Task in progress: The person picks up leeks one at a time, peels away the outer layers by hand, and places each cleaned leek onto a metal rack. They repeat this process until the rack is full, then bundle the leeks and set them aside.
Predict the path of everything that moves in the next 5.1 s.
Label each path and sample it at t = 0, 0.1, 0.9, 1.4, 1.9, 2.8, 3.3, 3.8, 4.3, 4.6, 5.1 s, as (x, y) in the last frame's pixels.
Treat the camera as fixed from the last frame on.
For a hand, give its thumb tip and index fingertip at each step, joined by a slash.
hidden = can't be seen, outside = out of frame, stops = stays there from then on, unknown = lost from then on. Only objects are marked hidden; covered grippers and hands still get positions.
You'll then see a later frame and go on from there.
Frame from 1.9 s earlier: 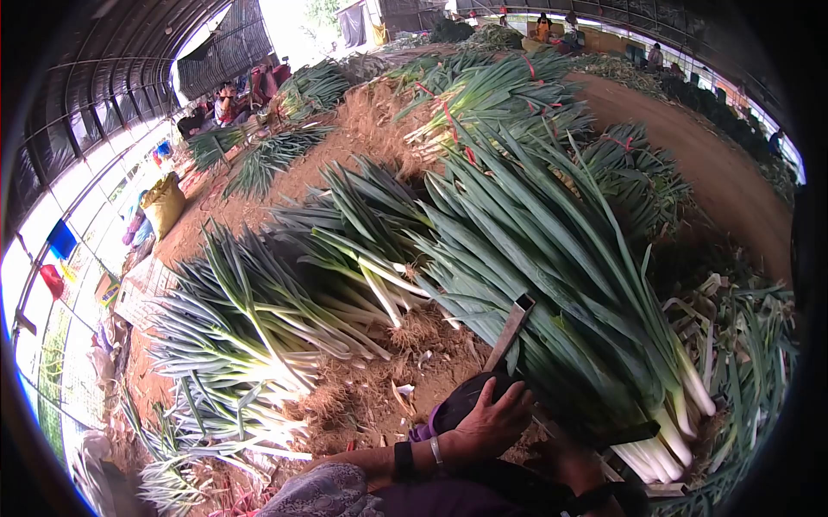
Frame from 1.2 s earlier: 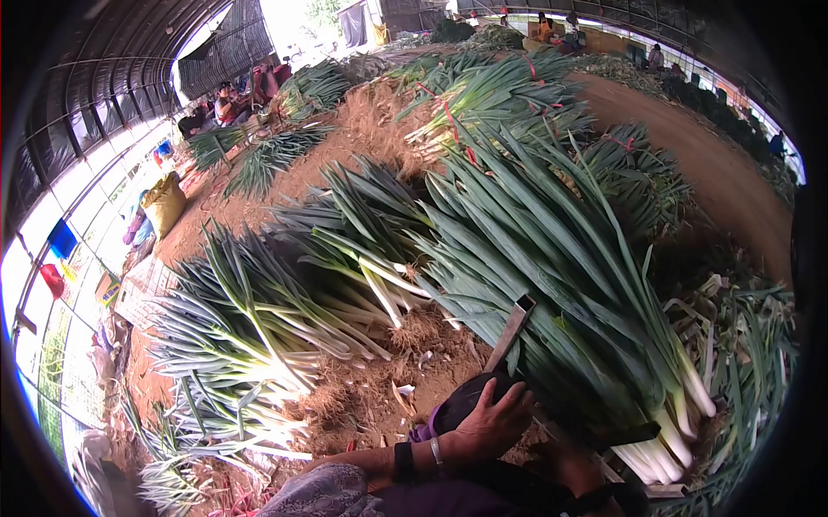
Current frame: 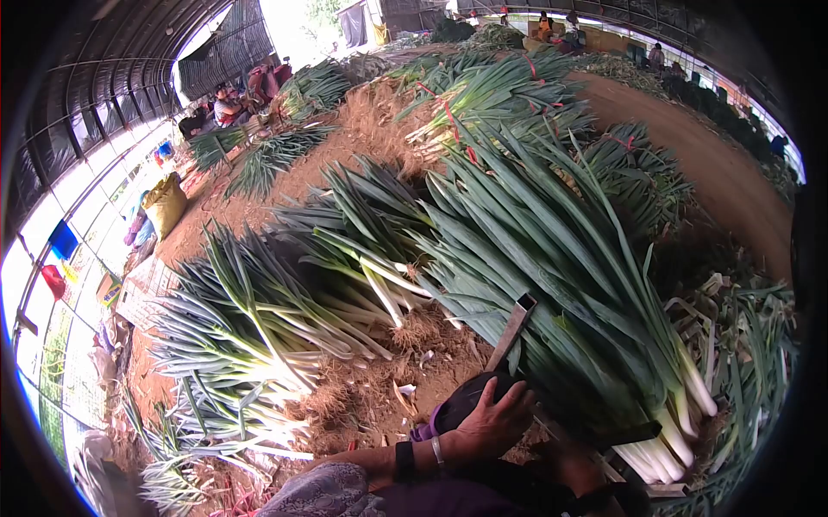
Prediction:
long leek with broad green leaves: hidden hidden hidden hidden hidden hidden hidden (660, 365) (660, 365) (660, 365) (676, 340)
left hand: (517, 434)/(531, 412) (517, 434)/(530, 413) (517, 435)/(529, 414) (518, 435)/(529, 413) (518, 435)/(528, 415) (520, 436)/(530, 415) (515, 435)/(531, 405) (533, 438)/(545, 420) (522, 437)/(537, 417) (525, 440)/(542, 419) (638, 417)/(656, 403)

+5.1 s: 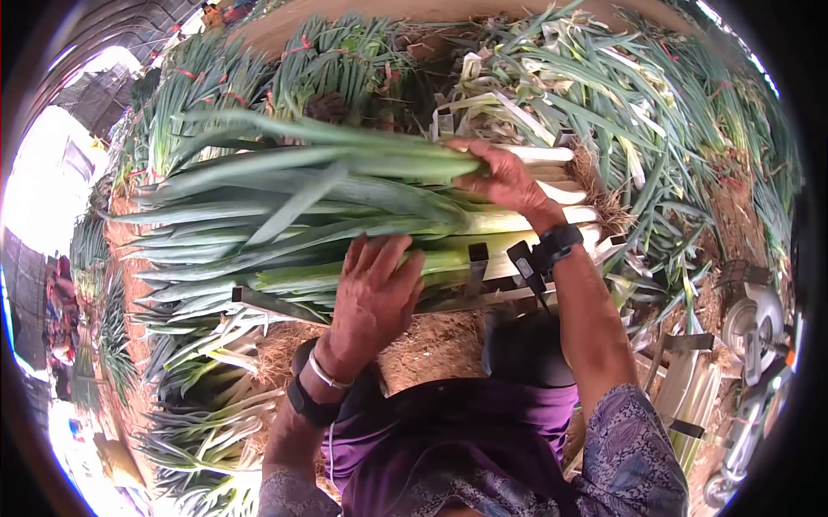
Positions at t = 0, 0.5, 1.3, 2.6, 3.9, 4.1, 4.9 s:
long leek with broad green leaves: (414, 160) (407, 168) (429, 210) (364, 205) stops
left hand: (418, 283)/(417, 255) (439, 267)/(428, 243) (438, 242)/(425, 194) (283, 263)/(280, 201) (291, 257)/(304, 175) (280, 267)/(269, 188) (186, 284)/(162, 250)
right hand: (455, 186)/(449, 141) (450, 191)/(450, 167) (450, 221)/(450, 196) (451, 206)/(449, 196) (461, 203)/(463, 194) (458, 205)/(460, 199) (479, 194)/(470, 192)

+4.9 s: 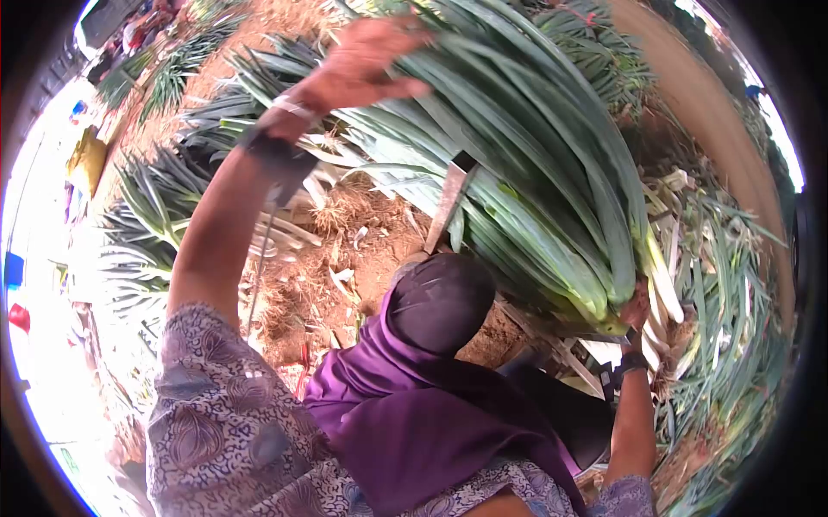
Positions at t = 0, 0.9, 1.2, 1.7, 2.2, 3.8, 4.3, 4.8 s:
leek with thick white stalk and roots: hidden (264, 155) (264, 155) (264, 155) (262, 160) (248, 169) (206, 194) (371, 288)
left hand: (420, 92)/(434, 36) (337, 186)/(337, 181) (308, 194)/(313, 193) (285, 167)/(287, 166) (281, 163)/(280, 167) (267, 174)/(276, 174) (213, 207)/(223, 200) (442, 307)/(474, 282)
right hand: (635, 284)/(629, 274) (664, 310)/(674, 301) (670, 311)/(677, 304) (670, 301)/(676, 295) (667, 305)/(674, 299) (671, 307)/(675, 302) (664, 307)/(667, 300) (630, 286)/(635, 278)

